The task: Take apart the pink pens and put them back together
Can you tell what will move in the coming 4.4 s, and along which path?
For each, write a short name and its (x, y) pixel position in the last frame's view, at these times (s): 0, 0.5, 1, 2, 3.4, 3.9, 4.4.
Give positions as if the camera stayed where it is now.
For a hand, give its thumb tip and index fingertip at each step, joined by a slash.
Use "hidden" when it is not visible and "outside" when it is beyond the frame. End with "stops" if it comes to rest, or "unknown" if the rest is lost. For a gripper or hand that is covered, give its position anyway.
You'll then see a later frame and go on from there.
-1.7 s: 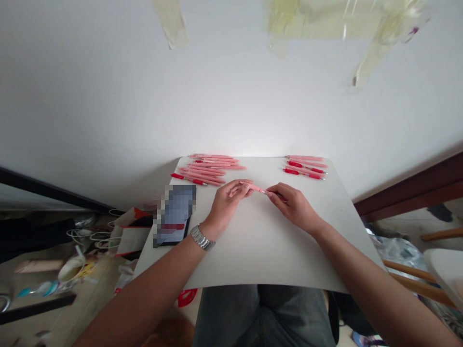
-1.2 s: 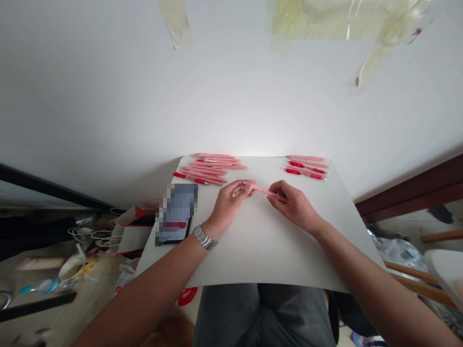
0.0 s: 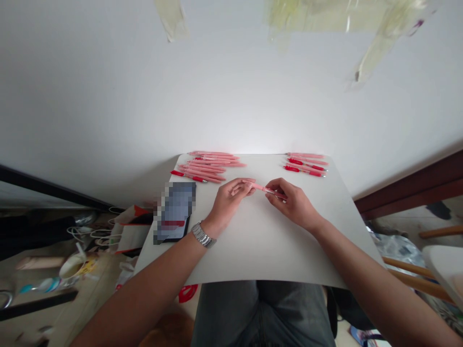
left hand: (253, 185)/(256, 182) (253, 185)/(255, 182) (253, 185)/(256, 183) (253, 185)/(256, 181) (245, 179)/(248, 178) (252, 183)/(254, 182) (252, 183)/(254, 181)

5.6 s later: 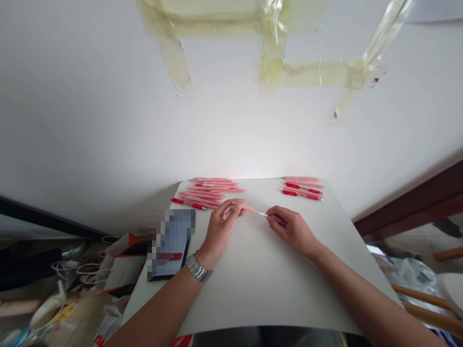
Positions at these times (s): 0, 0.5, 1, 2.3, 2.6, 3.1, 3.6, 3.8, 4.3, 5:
pink pen grip section: (246, 208) (239, 209) (241, 217) hidden hidden hidden hidden hidden hidden hidden
pink pen barrel: (278, 220) (280, 218) (281, 216) (282, 216) (282, 216) (282, 215) (280, 221) (278, 223) (277, 227) (276, 230)
white pen refill: (262, 214) (266, 211) (266, 209) (267, 209) (267, 208) (267, 208) (263, 214) (261, 216) (263, 222) (264, 225)
left hand: (241, 205)/(244, 202) (237, 202)/(241, 201) (243, 211)/(241, 210) (245, 212)/(240, 215) (245, 213)/(241, 216) (243, 211)/(242, 209) (255, 216)/(253, 211) (257, 220)/(256, 214) (260, 221)/(258, 220) (264, 228)/(264, 226)
right hand: (271, 220)/(269, 221) (272, 217)/(271, 219) (273, 215)/(272, 217) (273, 215)/(272, 216) (273, 215)/(273, 216) (273, 215)/(273, 216) (270, 220)/(268, 221) (269, 224)/(266, 224) (266, 225)/(263, 226) (266, 225)/(267, 236)

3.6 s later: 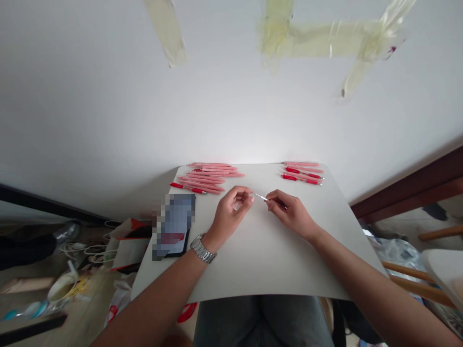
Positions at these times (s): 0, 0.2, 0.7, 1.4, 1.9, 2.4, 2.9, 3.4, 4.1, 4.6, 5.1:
white pen refill: (262, 198) (261, 199) (262, 204) (263, 208) (265, 205) (266, 207) (267, 207) (268, 206) (268, 204) (269, 203) hidden
left hand: (255, 199)/(252, 195) (257, 202)/(255, 197) (260, 204)/(258, 203) (264, 210)/(263, 208) (263, 211)/(266, 207) (260, 207)/(260, 208) (257, 209)/(259, 211) (255, 208)/(258, 210) (250, 204)/(253, 205) (257, 205)/(259, 205) (256, 208)/(258, 212)
right hand: (269, 203)/(267, 204) (268, 207)/(265, 207) (265, 208)/(262, 209) (265, 208)/(266, 218) (266, 208)/(265, 214) (267, 210)/(267, 210) (269, 211)/(265, 210) (270, 210)/(267, 210) (273, 207)/(270, 209) (274, 207)/(270, 209) (270, 209)/(265, 210)

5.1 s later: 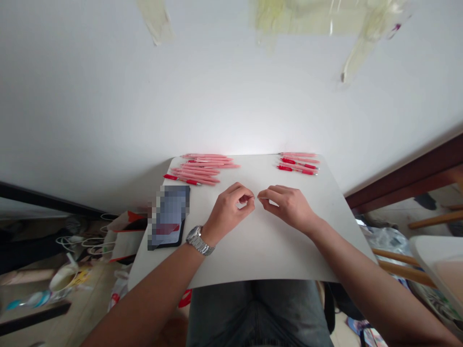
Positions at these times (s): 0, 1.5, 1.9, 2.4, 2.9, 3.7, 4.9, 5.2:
left hand: (251, 199)/(252, 202) (252, 199)/(255, 199) (252, 199)/(257, 199) (251, 200)/(254, 202) (249, 194)/(249, 199) (205, 170)/(185, 159) (255, 197)/(255, 196) (255, 196)/(252, 193)
right hand: (265, 199)/(260, 201) (266, 200)/(262, 200) (266, 200)/(262, 200) (263, 201)/(260, 201) (267, 197)/(264, 197) (266, 198)/(264, 198) (262, 202)/(257, 199) (263, 199)/(252, 195)

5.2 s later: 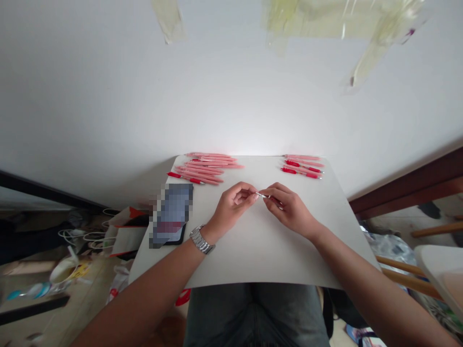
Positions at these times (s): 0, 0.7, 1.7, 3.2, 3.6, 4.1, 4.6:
pink pen barrel: (276, 201) (275, 198) (279, 196) (277, 198) (279, 199) (274, 196) (269, 195)
white pen refill: (262, 196) (263, 193) (265, 189) (263, 191) (279, 176) (282, 176) (283, 176)
small metal pen spring: (257, 194) (247, 187) hidden hidden (234, 190) stops
left hand: (259, 197)/(256, 195) (249, 187)/(245, 187) (234, 185)/(236, 184) (257, 195)/(256, 192) (265, 202)/(262, 200) (272, 211)/(271, 212) (266, 207)/(267, 207)
right hand: (267, 201)/(256, 196) (268, 197)/(259, 194) (271, 194)/(263, 192) (268, 197)/(260, 193) (278, 182)/(271, 181) (280, 181)/(277, 182) (282, 180)/(279, 182)

